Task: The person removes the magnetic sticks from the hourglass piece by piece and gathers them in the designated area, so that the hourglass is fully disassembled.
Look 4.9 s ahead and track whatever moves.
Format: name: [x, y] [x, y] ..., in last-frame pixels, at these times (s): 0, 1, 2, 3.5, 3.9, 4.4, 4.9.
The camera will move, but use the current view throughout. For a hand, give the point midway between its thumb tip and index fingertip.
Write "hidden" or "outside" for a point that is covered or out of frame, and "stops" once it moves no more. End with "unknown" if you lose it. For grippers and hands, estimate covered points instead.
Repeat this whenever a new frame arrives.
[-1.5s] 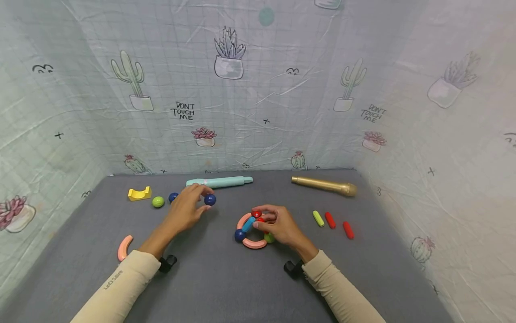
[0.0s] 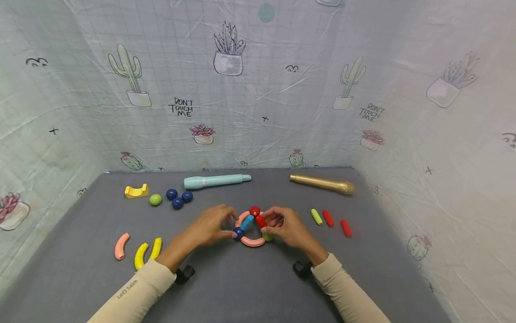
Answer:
short red magnetic stick: [260, 221] [284, 212] hidden hidden hidden [313, 218] [313, 218]
left hand: [235, 229] [240, 232] [240, 232] [241, 233] [245, 232] stops
right hand: [259, 225] [282, 215] [275, 214] [297, 214] [282, 219] [259, 236] [259, 236]

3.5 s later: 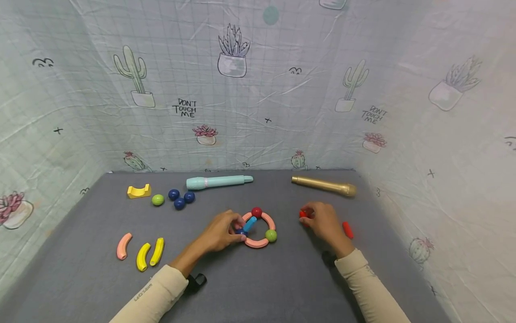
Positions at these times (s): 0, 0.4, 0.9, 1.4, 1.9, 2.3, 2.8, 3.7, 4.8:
short light blue magnetic stick: [250, 224] [250, 224] [251, 224] [249, 224] [249, 225] [264, 218] [303, 219] stops
curved pink magnetic stick: [247, 216] [247, 216] [247, 216] [247, 216] [247, 216] [247, 216] [247, 216] [250, 215] [254, 207]
red magnetic ball: [256, 212] [256, 212] [256, 212] [256, 212] [256, 212] [256, 212] [256, 212] [259, 211] [267, 209]
dark blue magnetic ball: [242, 233] [242, 233] [242, 233] [242, 233] [242, 233] [242, 233] [242, 233] [245, 232] [243, 215]
left hand: [243, 234] [247, 233] [250, 228] [248, 231] [247, 232] [246, 233] [243, 237] [245, 234] [247, 216]
right hand: [299, 215] [284, 220] [261, 237] [261, 236] [246, 222] [261, 212] [297, 213] [251, 243] [256, 238]

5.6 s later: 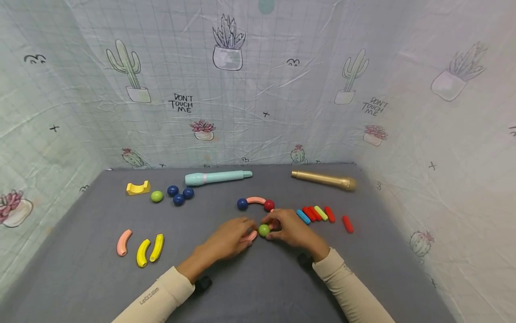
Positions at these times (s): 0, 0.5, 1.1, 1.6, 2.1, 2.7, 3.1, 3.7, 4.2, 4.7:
curved pink magnetic stick: [252, 236] [197, 233] [159, 243] [153, 245] [143, 248] stops
curved pink magnetic stick: hidden [272, 219] [268, 226] [259, 235] [249, 239] [242, 240] [241, 239] [238, 240] stops
curved pink magnetic stick: [256, 200] [255, 199] [257, 201] [262, 206] [263, 210] [263, 213] [262, 214] [261, 224] [260, 232] [257, 234]
green magnetic ball: [264, 231] [262, 230] [255, 233] [242, 234] [234, 233] [203, 215] [167, 201] stops
red magnetic ball: [268, 205] [268, 206] [269, 212] [268, 219] [263, 228] [258, 233] [257, 234] [255, 236] [252, 237] [247, 238]
dark blue magnetic ball: [242, 205] [242, 203] [244, 202] [250, 202] [255, 205] [257, 208] [257, 209] stops
curved yellow magnetic stick: [157, 248] hidden hidden [132, 251] [130, 257] stops
curved yellow magnetic stick: [142, 253] [142, 253] [131, 255] [121, 256] stops
left hand: [253, 236] [199, 232] [162, 243] [189, 235] [239, 237] [206, 216] [172, 203] [169, 200] [229, 236] [236, 241]
right hand: [262, 233] [268, 213] [263, 217] [262, 226] [258, 232] [255, 236] [256, 237] [253, 239] [253, 239] [248, 240]

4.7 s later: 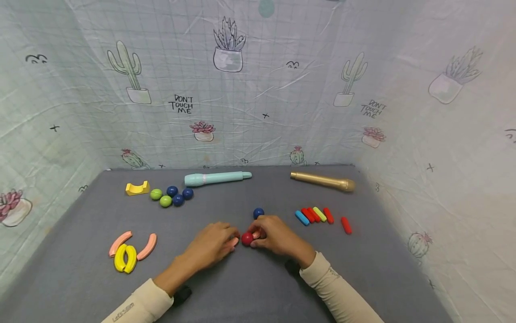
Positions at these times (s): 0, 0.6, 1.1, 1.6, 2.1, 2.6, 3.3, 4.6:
curved pink magnetic stick: [235, 241] [174, 238] [163, 245] [153, 251] [153, 251] [153, 251] [153, 251] hidden
curved pink magnetic stick: [256, 235] [260, 228] [252, 239] [243, 244] [240, 245] [238, 247] [238, 247] [162, 253]
red magnetic ball: [247, 239] [247, 239] [236, 242] [228, 237] [207, 201] [204, 190] [199, 191] [199, 191]
dark blue magnetic ball: [258, 213] [258, 212] [258, 223] [257, 232] [256, 236] [254, 238] [248, 239] [196, 204]
left hand: [235, 241] [178, 241] [199, 243] [232, 241] [209, 204] [207, 192] [237, 249] [166, 255]
right hand: [248, 240] [256, 226] [253, 231] [251, 237] [250, 241] [250, 243] [245, 242] [194, 205]

